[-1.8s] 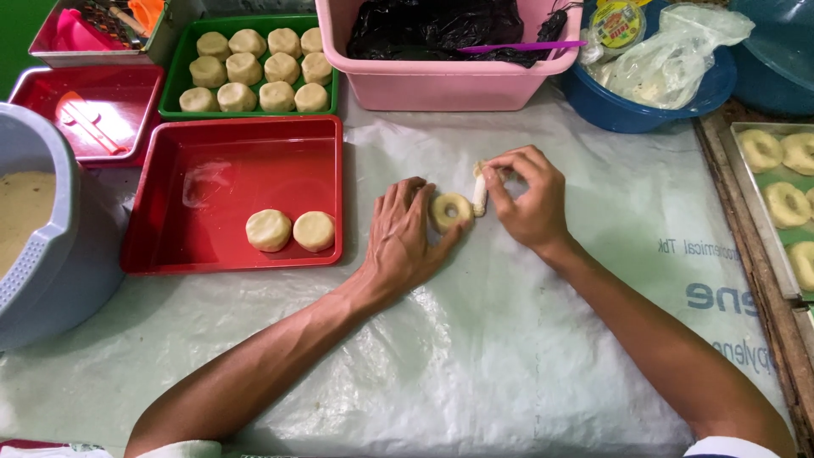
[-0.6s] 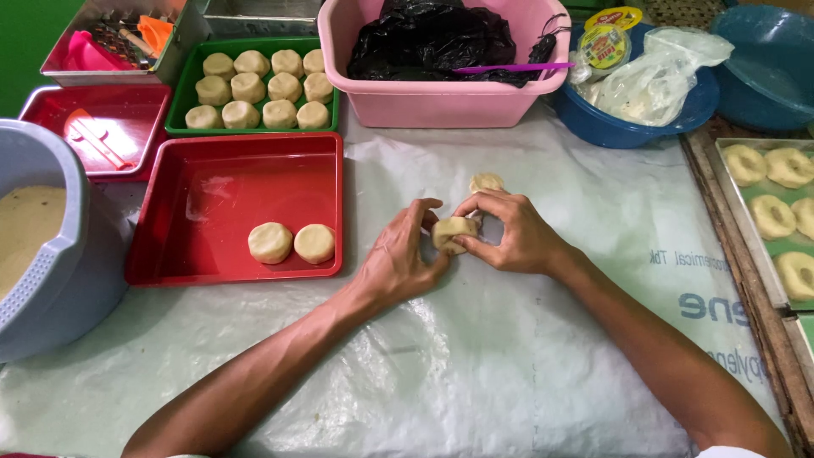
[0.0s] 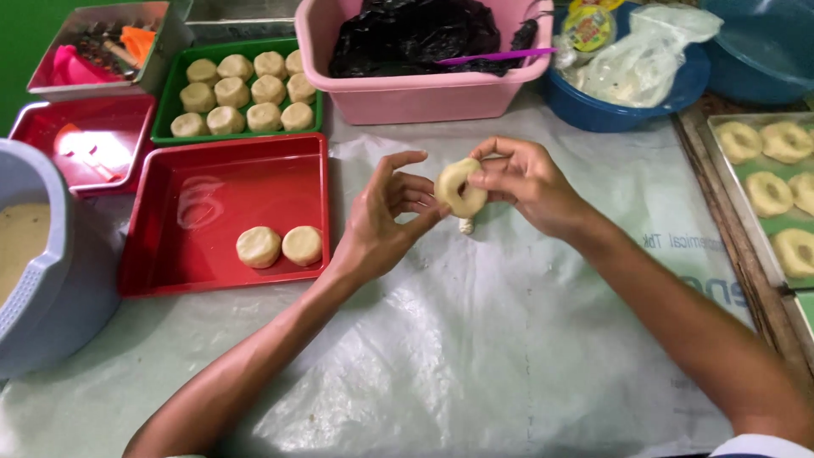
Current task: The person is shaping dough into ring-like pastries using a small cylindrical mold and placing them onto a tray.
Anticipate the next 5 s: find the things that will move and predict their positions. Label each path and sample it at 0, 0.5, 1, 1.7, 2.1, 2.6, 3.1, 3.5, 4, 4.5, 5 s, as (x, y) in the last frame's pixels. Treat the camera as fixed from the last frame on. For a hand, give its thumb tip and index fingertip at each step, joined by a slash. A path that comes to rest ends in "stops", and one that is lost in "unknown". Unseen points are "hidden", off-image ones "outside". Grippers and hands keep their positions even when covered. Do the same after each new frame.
pale dough ring: (460, 188) (554, 195) outside outside outside outside outside outside hidden hidden hidden
pale round dough piece: (258, 247) (258, 247) (258, 247) (258, 247) (258, 247) (258, 247) (258, 247) (258, 247) (258, 247) (258, 247) (240, 258)
left hand: (444, 211)/(422, 155) (545, 221)/(537, 163) (687, 296)/(711, 237) (677, 331)/(687, 295) (674, 328)/(683, 294) (671, 326)/(680, 293) (659, 321)/(668, 286) (589, 344)/(608, 310) (470, 347)/(500, 329) (412, 287)/(419, 267) (372, 255)/(376, 250)
right hand: (477, 175)/(474, 160) (578, 175)/(553, 170) outside outside outside outside outside outside (584, 242)/(580, 245) (414, 190)/(403, 182) (229, 255)/(225, 239)

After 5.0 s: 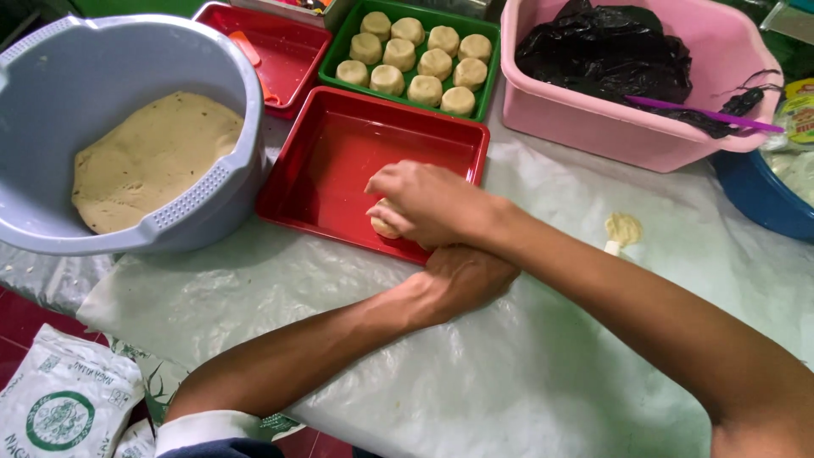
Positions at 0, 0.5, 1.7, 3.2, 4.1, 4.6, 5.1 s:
pale round dough piece: (384, 221) (387, 223) (437, 187) (572, 259) (576, 255) (574, 257) (570, 259)
left hand: (504, 264)/(508, 261) (507, 253)/(509, 258) (506, 261)/(521, 243) (571, 288)/(594, 225) (588, 280)/(592, 221) (583, 286)/(586, 220) (573, 287)/(586, 221)
right hand: (382, 216)/(380, 199) (380, 229)/(384, 213) (436, 184)/(432, 145) (625, 242)/(626, 234) (630, 233)/(628, 219) (625, 238)/(621, 217) (596, 259)/(596, 233)

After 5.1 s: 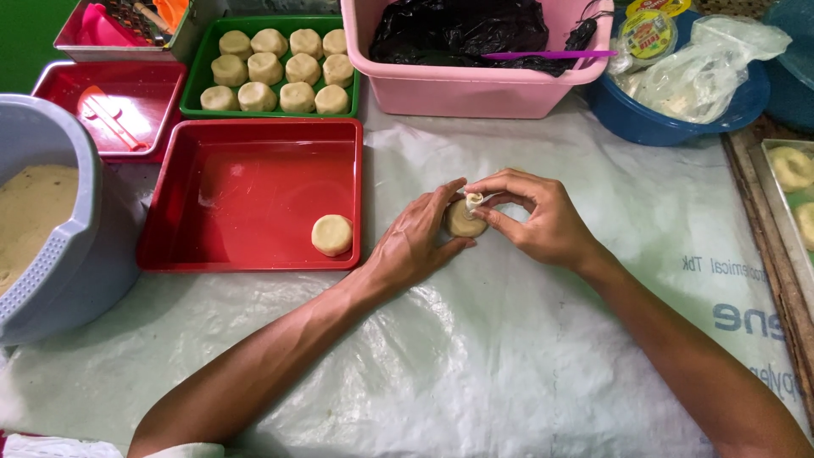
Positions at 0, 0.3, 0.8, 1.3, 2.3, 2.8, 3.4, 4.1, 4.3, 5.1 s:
right hand: (474, 214)/(468, 190) (474, 208)/(468, 187) (471, 214)/(467, 194) (468, 215)/(459, 201) (465, 217)/(462, 203) (464, 216)/(456, 204) (463, 215)/(468, 199) stops

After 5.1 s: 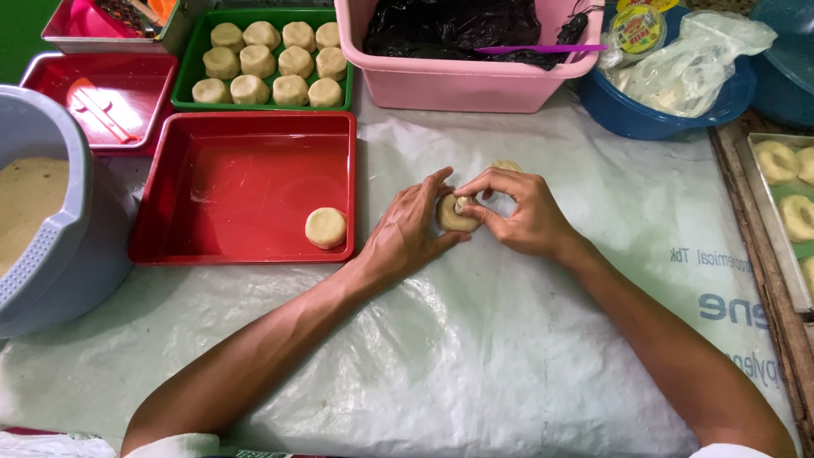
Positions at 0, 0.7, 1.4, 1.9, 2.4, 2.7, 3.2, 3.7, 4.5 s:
small white cylindrical mold: (463, 205) (469, 201) (468, 205) (467, 209) (503, 172) (504, 176) (508, 194) (503, 216) (503, 216)
left hand: (463, 241)/(448, 171) (462, 242)/(449, 170) (463, 242)/(448, 171) (462, 243)/(449, 174) (470, 239)/(462, 213) (467, 241)/(463, 216) (456, 218)/(450, 188) (448, 207)/(439, 176) (456, 214)/(456, 186)
right hand: (461, 209)/(461, 197) (460, 209)/(467, 191) (459, 217)/(459, 192) (451, 220)/(466, 199) (499, 158)/(506, 151) (497, 159)/(503, 151) (491, 194)/(492, 190) (478, 198)/(487, 188) (470, 202)/(481, 189)

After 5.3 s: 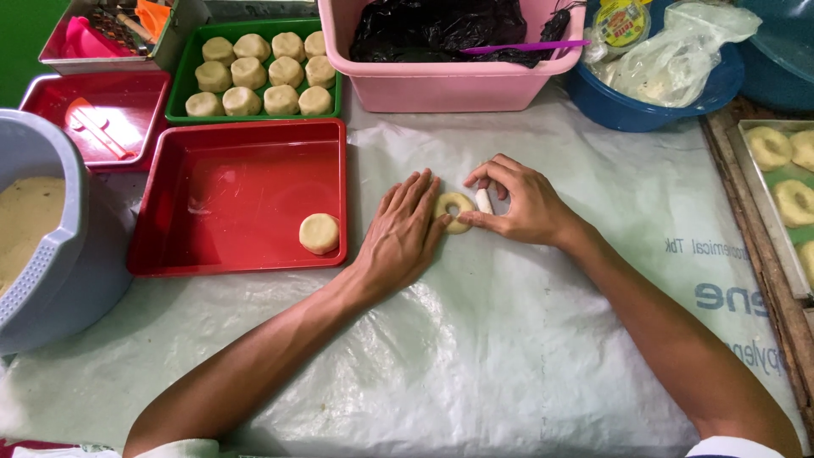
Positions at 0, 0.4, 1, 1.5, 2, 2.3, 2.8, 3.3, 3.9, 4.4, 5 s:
pale round dough piece: (454, 212) (453, 214) (453, 214) (454, 214) (458, 216) (457, 221) (455, 209) (491, 176) outside outside outside
left hand: (450, 217)/(438, 181) (439, 208)/(431, 191) (449, 211)/(429, 186) (447, 210)/(435, 193) (451, 213)/(449, 202) (439, 221)/(440, 190) (446, 238)/(440, 221) (486, 209)/(465, 163) (670, 331)/(665, 300) (671, 356)/(665, 340) (667, 357)/(660, 340)
right hand: (462, 221)/(468, 185) (466, 201)/(463, 187) (463, 206)/(462, 184) (463, 205)/(460, 194) (460, 218)/(458, 195) (459, 230)/(457, 206) (467, 213)/(463, 189) (505, 163)/(493, 154) outside outside outside

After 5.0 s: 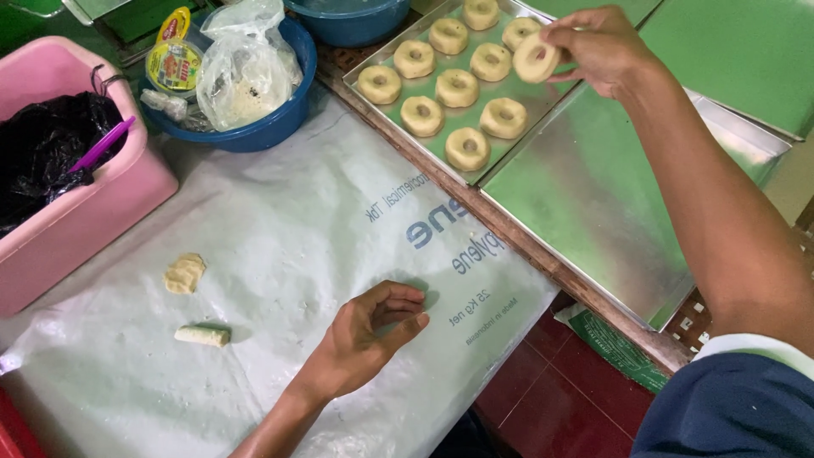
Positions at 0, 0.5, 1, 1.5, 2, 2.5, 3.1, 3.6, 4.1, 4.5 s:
pale round dough piece: (537, 56) (536, 82) (535, 83) (536, 83) (534, 87) (531, 91) (531, 91) hidden hidden hidden
left hand: (424, 324)/(424, 304) (422, 327)/(422, 309) (423, 329)/(422, 311) (421, 328)/(421, 310) (420, 331)/(421, 310) (419, 328)/(419, 310) (392, 356)/(395, 336) outside outside outside
right hand: (546, 33)/(542, 36) (535, 59)/(535, 61) (541, 63)/(532, 64) (534, 88)/(540, 65) (532, 85)/(535, 69) (545, 52)/(549, 58) (545, 78)/(532, 66) (434, 192)/(383, 190) (363, 357)/(349, 361) outside

